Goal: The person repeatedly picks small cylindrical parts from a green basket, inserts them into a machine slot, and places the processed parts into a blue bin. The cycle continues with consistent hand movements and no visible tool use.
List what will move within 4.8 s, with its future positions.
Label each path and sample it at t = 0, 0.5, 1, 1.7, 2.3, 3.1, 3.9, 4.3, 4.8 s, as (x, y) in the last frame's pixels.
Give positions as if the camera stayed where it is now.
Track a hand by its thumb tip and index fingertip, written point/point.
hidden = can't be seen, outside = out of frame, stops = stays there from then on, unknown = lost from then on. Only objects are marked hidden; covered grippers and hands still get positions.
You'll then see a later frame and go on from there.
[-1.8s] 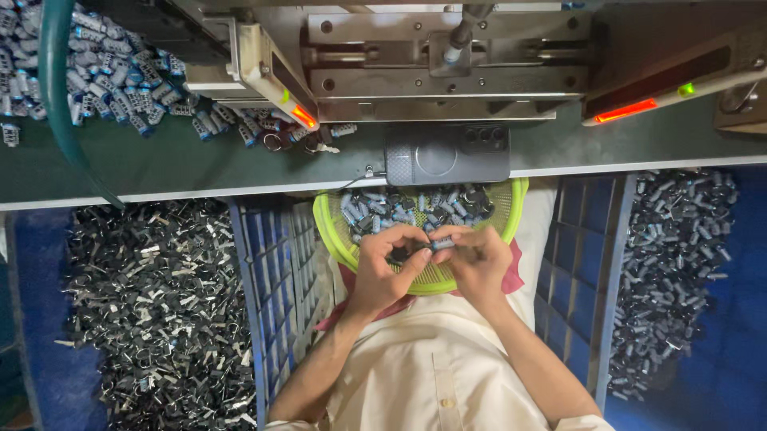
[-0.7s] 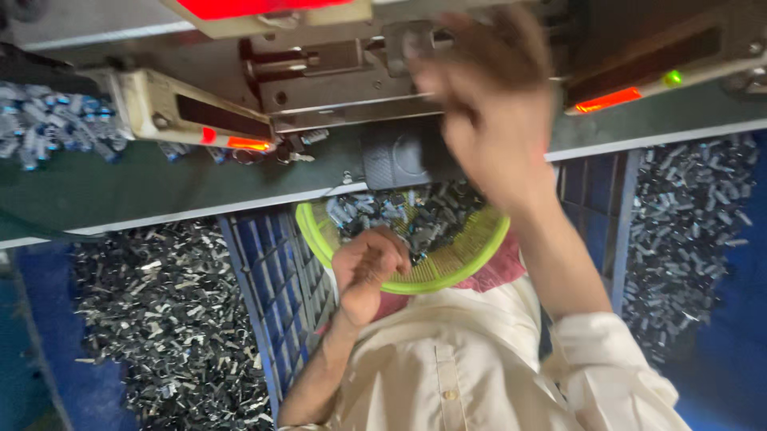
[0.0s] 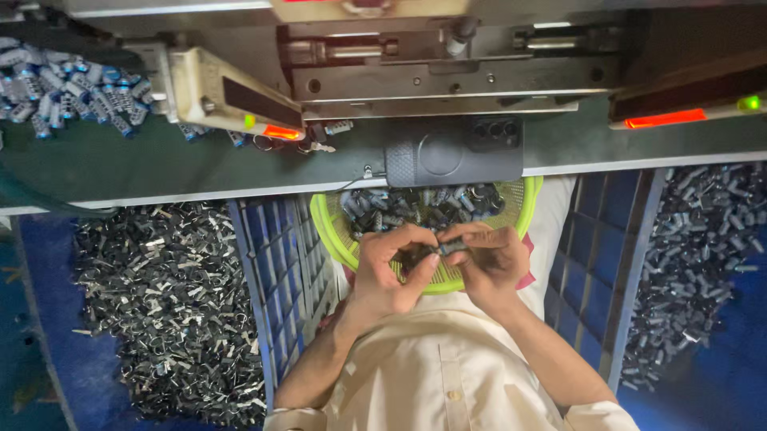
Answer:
grey lock cylinder with blue end: (452, 247) (502, 66) hidden hidden hidden hidden hidden hidden hidden
grey lock cylinder with blue end: hidden hidden (434, 227) hidden hidden (456, 250) (487, 83) (459, 44) (463, 48)
left hand: (431, 259)/(428, 250) (429, 237)/(442, 219) (432, 234)/(439, 224) (428, 251)/(423, 234) (429, 266)/(434, 245) (449, 256)/(444, 247) (410, 239)/(420, 235) (394, 261)/(410, 263) (421, 260)/(414, 243)
right hand: (452, 246)/(470, 238) (511, 83)/(534, 58) (440, 101)/(438, 43) (563, 232)/(565, 216) (498, 230)/(495, 214) (465, 246)/(465, 234) (504, 88)/(519, 72) (486, 52)/(468, 35) (444, 260)/(446, 251)

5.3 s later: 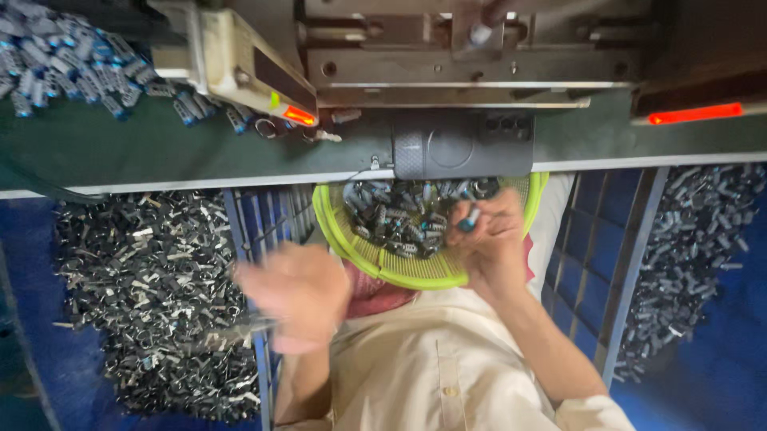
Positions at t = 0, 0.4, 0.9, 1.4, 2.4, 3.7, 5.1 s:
grey lock cylinder with blue end: (470, 219) (483, 20) (466, 36) (466, 36) hidden hidden hidden
grey lock cylinder with blue end: hidden hidden hidden (461, 234) (474, 33) hidden hidden
left hand: (368, 266)/(374, 281) (411, 247)/(421, 232) (403, 256)/(423, 260) (443, 250)/(437, 233) (409, 229)/(415, 224) (275, 351)/(292, 351) (430, 258)/(426, 256)
right hand: (461, 224)/(487, 204) (495, 16)/(504, 5) (450, 247)/(439, 234) (470, 233)/(479, 223) (484, 33)/(479, 24) (499, 203)/(517, 183) (452, 245)/(473, 230)

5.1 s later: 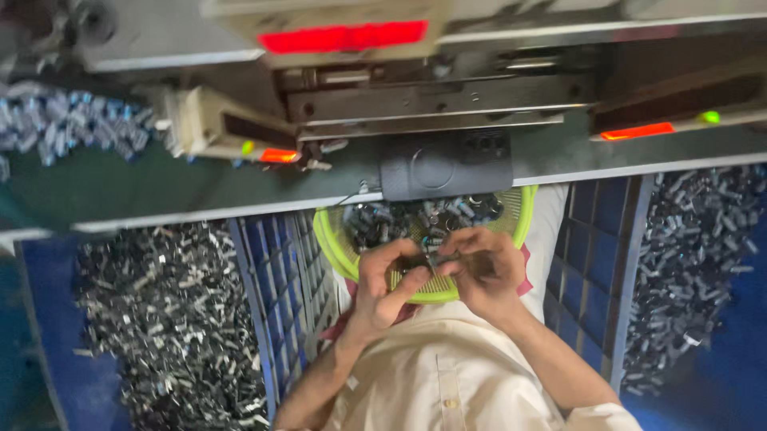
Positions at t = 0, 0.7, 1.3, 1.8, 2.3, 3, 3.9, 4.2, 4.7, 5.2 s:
grey lock cylinder with blue end: (441, 257) (484, 155) (432, 67) (425, 72) hidden hidden hidden hidden hidden hidden
grey lock cylinder with blue end: hidden hidden hidden (446, 261) (456, 241) hidden (425, 66) hidden hidden hidden
grey lock cylinder with blue end: hidden hidden hidden hidden hidden hidden hidden (440, 256) (449, 249) (454, 245)
left hand: (424, 273)/(422, 272) (414, 256)/(410, 249) (393, 260)/(414, 260) (451, 267)/(445, 254) (252, 290)/(255, 321) (436, 233)/(440, 220) (421, 260)/(417, 251) (432, 261)/(420, 240) (447, 264)/(427, 243) (423, 280)/(437, 267)
right hand: (447, 260)/(465, 244) (485, 152)/(514, 149) (469, 86)/(442, 62) (466, 267)/(476, 259) (453, 243)/(473, 233) (454, 63)/(445, 54) (454, 231)/(447, 216) (438, 259)/(438, 248) (455, 254)/(458, 244) (453, 252)/(465, 239)

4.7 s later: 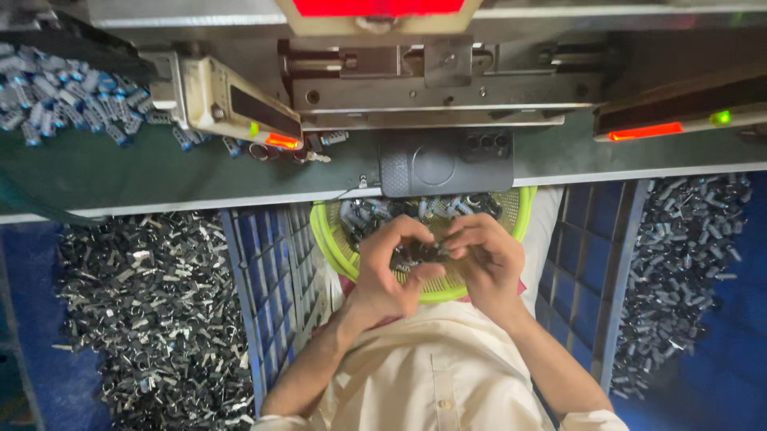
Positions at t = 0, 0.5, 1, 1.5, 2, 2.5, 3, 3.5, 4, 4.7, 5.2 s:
grey lock cylinder with blue end: (445, 249) (449, 245) (500, 172) (450, 64) (456, 66) hidden hidden hidden hidden hidden hidden
grey lock cylinder with blue end: hidden hidden hidden hidden (415, 262) (446, 240) (451, 58) (441, 62) (431, 65) hidden hidden
left hand: (444, 263)/(425, 242) (420, 278)/(434, 265) (395, 262)/(391, 247) (376, 272)/(384, 272) (407, 266)/(390, 242) (370, 331)/(375, 318) (405, 252)/(404, 241) (403, 216)/(414, 208) (394, 222)/(406, 205) (421, 255)/(419, 241) (413, 276)/(422, 258)
right hand: (451, 253)/(455, 244) (449, 251)/(462, 239) (488, 181)/(527, 159) (472, 47)/(453, 45) (435, 261)/(431, 251) (438, 241)/(455, 230) (476, 42)/(474, 47) (467, 74)/(457, 66) (471, 241)/(470, 234) (439, 245)/(443, 233) (438, 246)/(451, 239)

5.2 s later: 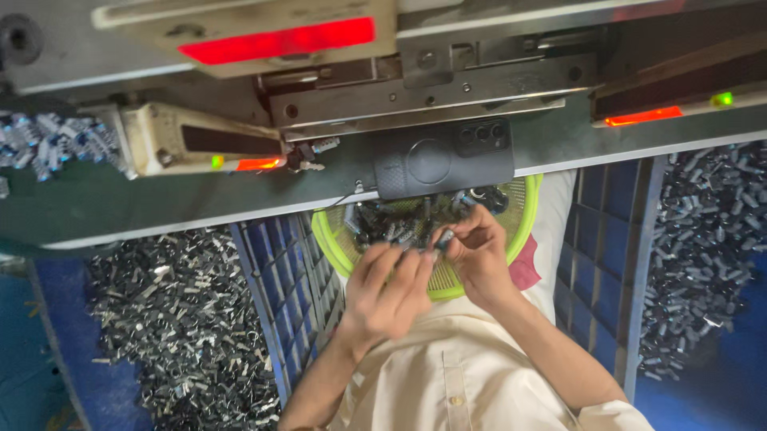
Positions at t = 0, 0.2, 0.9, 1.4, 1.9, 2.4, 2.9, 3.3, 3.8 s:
grey lock cylinder with blue end: (443, 241) (459, 234) (470, 176) (435, 56) hidden hidden hidden hidden hidden
grey lock cylinder with blue end: hidden hidden hidden hidden (415, 250) (401, 256) (487, 172) hidden hidden
left hand: (418, 274)/(424, 256) (402, 274)/(402, 266) (405, 258)/(406, 262) (404, 264)/(403, 265) (414, 254)/(407, 239) (381, 273)/(380, 262) (188, 303)/(213, 278) outside outside
right hand: (445, 239)/(458, 232) (464, 237)/(462, 225) (477, 173)/(496, 178) (473, 79)/(446, 65) (442, 252)/(430, 241) (409, 262)/(423, 242) (479, 162)/(518, 144) (454, 30)/(434, 24) (462, 264)/(448, 251)

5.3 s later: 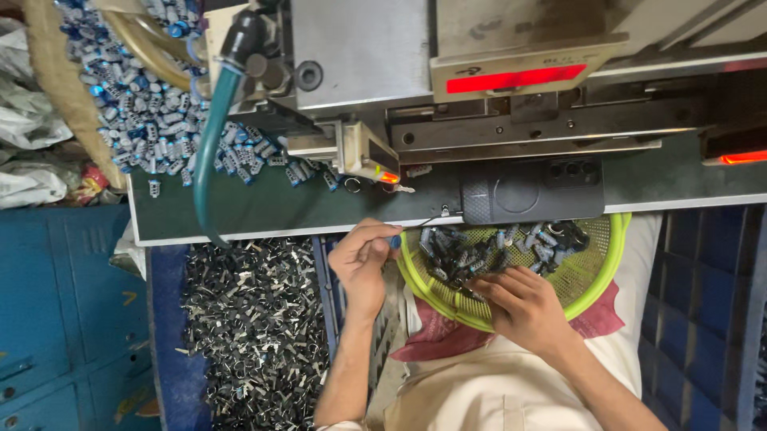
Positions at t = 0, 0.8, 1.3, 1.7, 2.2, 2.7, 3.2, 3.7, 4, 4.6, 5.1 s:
grey lock cylinder with blue end: (394, 242) (369, 294) hidden hidden hidden hidden hidden hidden hidden hidden hidden
grey lock cylinder with blue end: hidden hidden hidden hidden (514, 286) (528, 264) (541, 88) (539, 98) (539, 98) hidden hidden
grey lock cylinder with blue end: hidden hidden hidden hidden hidden hidden hidden hidden (493, 287) (555, 246) (524, 98)
black-headed key: hidden hidden hidden hidden (481, 286) (456, 283) hidden hidden hidden hidden hidden
left hand: (387, 238)/(394, 233) (383, 271)/(376, 267) (261, 159)/(214, 142) (397, 262)/(352, 251) (493, 294)/(486, 286) (456, 285)/(450, 278) (447, 307)/(458, 314) (447, 297)/(455, 305) (486, 296)/(482, 283) (455, 336)/(456, 321) (478, 283)/(463, 262)
right hand: (496, 301)/(472, 282) (495, 298)/(476, 286) (453, 259)/(458, 239) (476, 279)/(463, 255) (508, 295)/(541, 278) (522, 260)/(537, 247) (570, 82)/(559, 81) (492, 297)/(496, 258) (511, 293)/(519, 285) (562, 256)/(576, 224) (559, 98)/(549, 100)

